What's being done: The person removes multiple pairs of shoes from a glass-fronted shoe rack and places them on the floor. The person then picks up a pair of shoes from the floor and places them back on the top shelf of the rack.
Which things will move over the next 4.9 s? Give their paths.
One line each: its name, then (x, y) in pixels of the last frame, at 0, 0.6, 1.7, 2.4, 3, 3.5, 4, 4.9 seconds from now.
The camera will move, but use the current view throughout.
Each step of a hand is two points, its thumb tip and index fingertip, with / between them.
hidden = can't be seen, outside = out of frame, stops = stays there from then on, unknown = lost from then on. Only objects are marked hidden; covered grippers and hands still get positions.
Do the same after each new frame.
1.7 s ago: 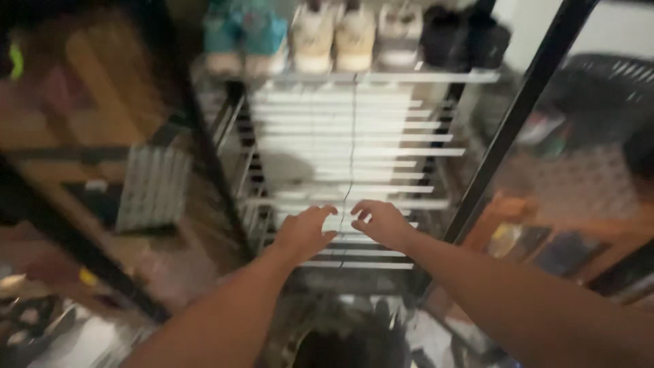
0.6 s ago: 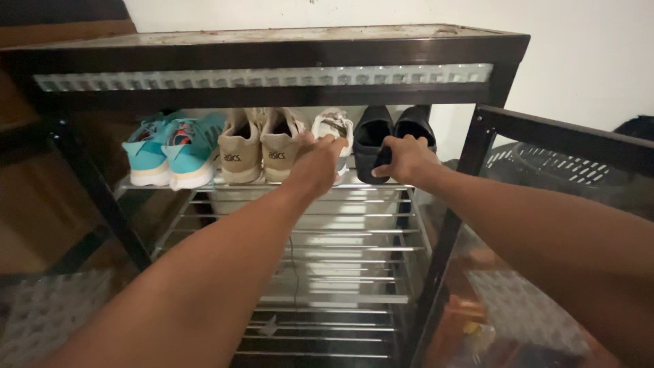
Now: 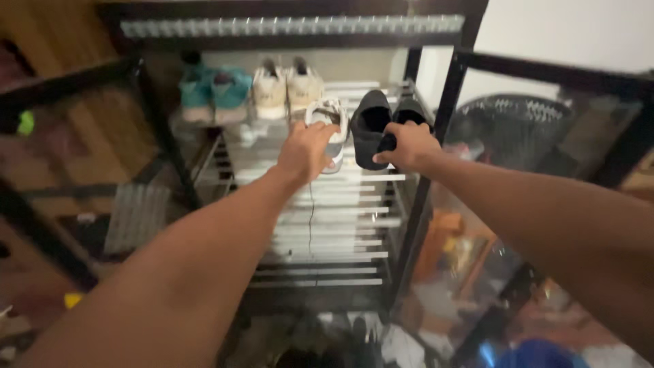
white and grey sneaker: (327, 128) outside hidden hidden hidden hidden hidden hidden
pair of black slip-on shoes: (388, 128) outside outside stops
pair of turquoise running shoes: (216, 94) (216, 94) (216, 94) (216, 94) (224, 88) (227, 84) (218, 104) (212, 354)
beige Asics sneaker: (270, 90) (270, 90) (270, 90) (270, 90) (273, 95) (273, 92) (271, 98) (290, 339)
beige Asics sneaker: (304, 87) (304, 87) (304, 87) (304, 87) (307, 92) (308, 88) (306, 94) (339, 361)
left hand: (333, 163)/(339, 130) outside/(282, 338) outside (250, 138)/(246, 111) (248, 119)/(233, 80) (250, 110)/(238, 75) (239, 130)/(226, 110) (250, 367)/(235, 330)
right hand: (375, 163)/(386, 132) outside/(331, 346) outside (292, 117)/(290, 93) (268, 107)/(282, 98) (270, 106)/(280, 96) (270, 111)/(282, 106) (285, 351)/(308, 334)

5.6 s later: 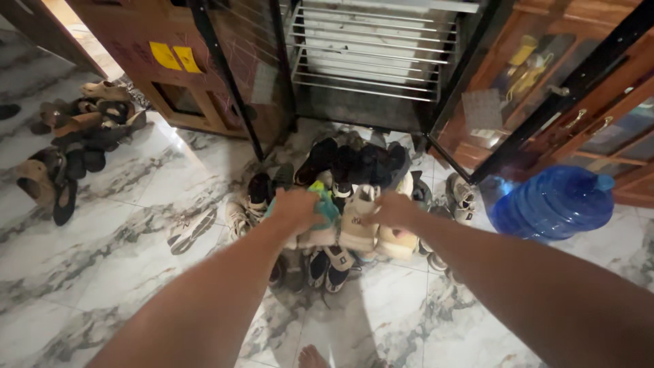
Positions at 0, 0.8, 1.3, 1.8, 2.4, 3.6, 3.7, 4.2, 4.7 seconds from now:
pair of turquoise running shoes: (307, 217) (319, 272) (325, 314) (332, 358) stops
beige Asics sneaker: (359, 220) (368, 278) (367, 349) stops
beige Asics sneaker: (398, 227) (405, 288) (419, 350) stops
left hand: (323, 223)/(314, 208) (330, 275)/(323, 269) (345, 247)/(342, 232) (364, 223)/(359, 191) (367, 263)/(359, 237) (313, 347)/(310, 315) (295, 346)/(295, 314) (247, 362)/(256, 332) outside/(283, 348)
right hand: (361, 222)/(373, 212) (376, 279)/(385, 274) (376, 248)/(379, 237) (389, 216)/(394, 194) (418, 247)/(417, 221) (363, 347)/(361, 319) (345, 347)/(346, 320) outside outside/(317, 367)

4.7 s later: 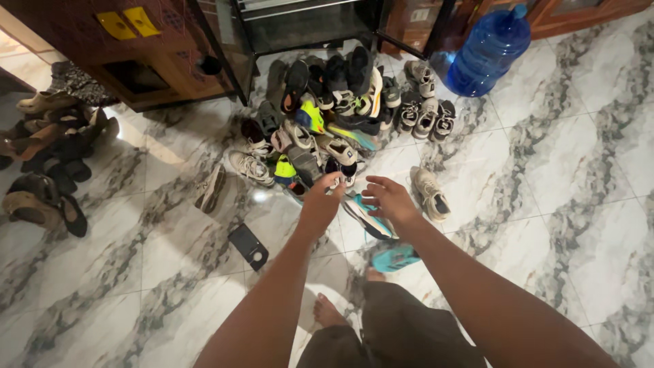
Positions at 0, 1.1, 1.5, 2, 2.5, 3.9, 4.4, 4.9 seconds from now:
beige Asics sneaker: (386, 206) (386, 206) (386, 206) (386, 206) (374, 211) (397, 203) (422, 138) (449, 87)
beige Asics sneaker: (430, 193) (430, 193) (430, 193) (430, 193) (418, 194) (425, 209) (463, 142) (492, 91)
left hand: (344, 183)/(340, 173) (414, 209)/(409, 204) (401, 230)/(399, 228) (400, 225)/(398, 222) (391, 233)/(390, 233) (413, 226)/(409, 210) (447, 163)/(434, 147) (482, 109)/(473, 93)
right hand: (371, 187)/(366, 181) (449, 201)/(441, 197) (447, 219)/(441, 217) (433, 218)/(426, 213) (417, 214)/(416, 208) (424, 213)/(429, 213) (460, 152)/(463, 140) (492, 100)/(493, 91)

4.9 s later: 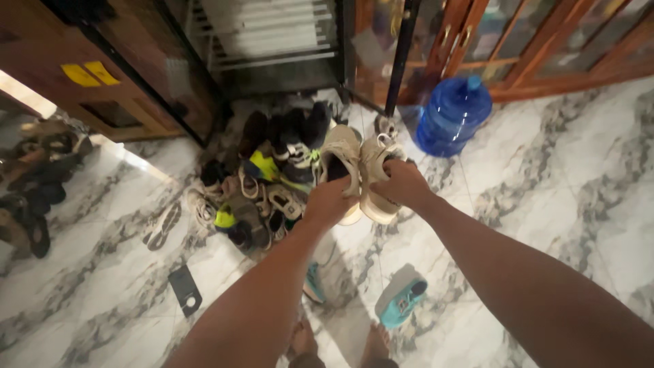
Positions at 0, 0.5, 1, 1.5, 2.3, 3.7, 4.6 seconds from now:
beige Asics sneaker: (341, 169) (351, 106) outside outside outside outside outside
beige Asics sneaker: (381, 177) (403, 117) outside outside outside outside outside
left hand: (359, 199)/(355, 181) (378, 140)/(371, 119) (337, 1)/outside outside outside outside outside
right hand: (374, 189)/(382, 177) (391, 127)/(400, 113) outside outside outside outside outside

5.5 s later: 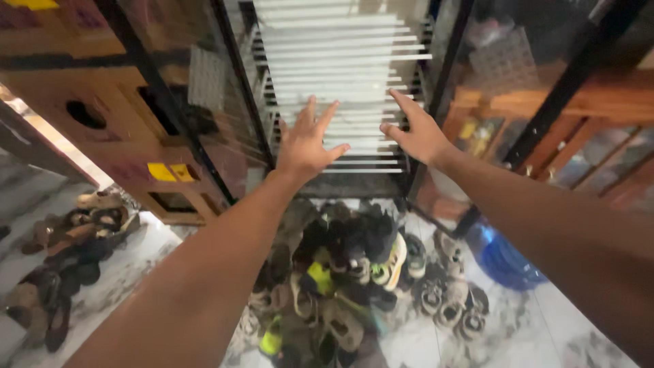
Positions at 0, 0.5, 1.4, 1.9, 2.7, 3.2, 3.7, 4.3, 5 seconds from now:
left hand: (347, 150)/(334, 103) (360, 240)/(349, 192) (372, 339)/(364, 295) (365, 333)/(361, 297) (363, 302)/(355, 277) (347, 318)/(342, 299) (336, 338)/(330, 318) (331, 351)/(326, 330) (334, 352)/(330, 332)
right hand: (384, 128)/(393, 91) (417, 227)/(428, 185) (404, 329)/(410, 290) (394, 320)/(400, 288) (394, 297)/(394, 276) (385, 315)/(385, 296) (377, 324)/(376, 305) (371, 331)/(369, 313) (373, 335)/(372, 317)

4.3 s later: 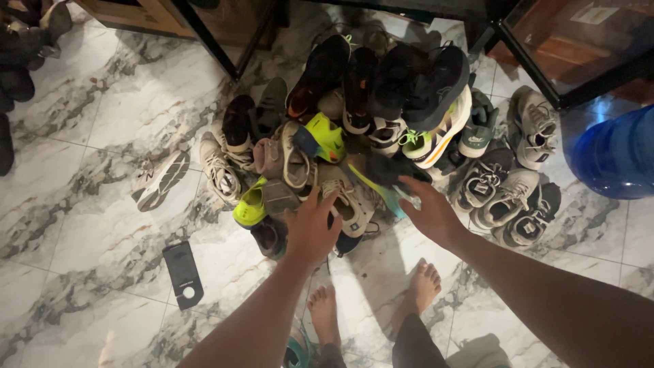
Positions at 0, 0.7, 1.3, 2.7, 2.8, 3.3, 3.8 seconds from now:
black sneaker with white laces: (483, 181) (483, 181) (483, 181) (483, 181) (483, 181) (452, 178) (532, 190)
black sneaker with white laces: (531, 218) (531, 218) (531, 218) (531, 218) (531, 218) (511, 212) (637, 216)
left hand: (339, 219)/(334, 191) (343, 221)/(340, 194) (352, 228)/(349, 200) (446, 223)/(456, 207) (442, 219)/(449, 205) (424, 211)/(426, 201) (476, 229)/(486, 212)
right hand: (401, 202)/(403, 177) (403, 207)/(405, 183) (420, 220)/(422, 195) (480, 242)/(488, 230) (470, 239)/(479, 227) (458, 233)/(455, 226) (537, 245)/(534, 245)

